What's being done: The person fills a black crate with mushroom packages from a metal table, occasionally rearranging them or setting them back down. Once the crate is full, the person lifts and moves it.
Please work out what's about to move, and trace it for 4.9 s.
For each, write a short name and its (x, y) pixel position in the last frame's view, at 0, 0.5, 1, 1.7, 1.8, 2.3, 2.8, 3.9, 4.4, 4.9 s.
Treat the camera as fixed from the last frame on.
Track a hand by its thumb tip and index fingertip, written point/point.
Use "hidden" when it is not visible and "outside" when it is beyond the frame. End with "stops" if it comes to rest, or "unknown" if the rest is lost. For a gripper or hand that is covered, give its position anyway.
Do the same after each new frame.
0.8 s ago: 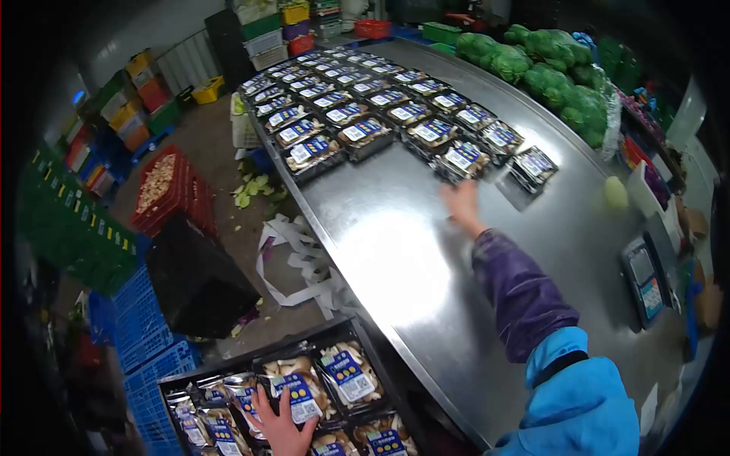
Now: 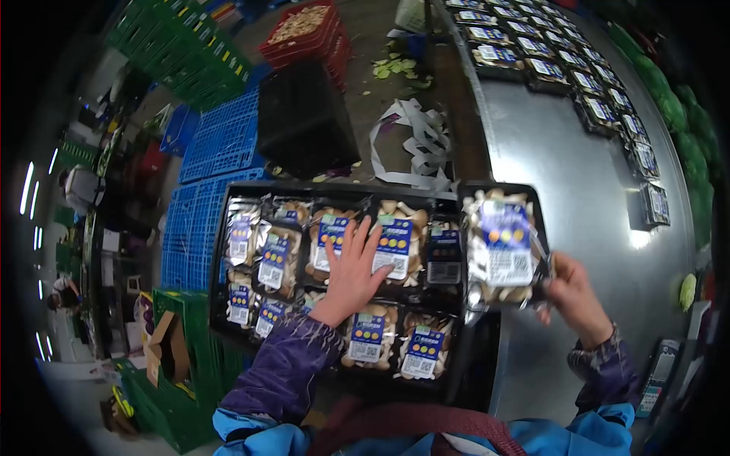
mushroom package with blue label: (502, 247) (320, 354) (243, 300) (243, 297) (239, 292) stops
mushroom package with blue label: (656, 204) (656, 204) (656, 204) (656, 204) (656, 204) (656, 204) (655, 203) hidden (326, 356) (297, 311)
mushroom package with blue label: (276, 258) (276, 258) (278, 255) (282, 239) stops
left hand: (386, 270)/(374, 230) (269, 331)/(258, 306) (224, 299)/(217, 282) (251, 296)/(237, 270) (249, 297)/(235, 270) (260, 311)/(241, 290) (271, 339)/(253, 315) unknown
right hand: (544, 280)/(537, 274) (349, 386)/(355, 382) (270, 320)/(278, 305) (276, 270)/(269, 239) (275, 271)/(268, 239) (627, 204)/(638, 201) (655, 217)/(650, 220) unknown

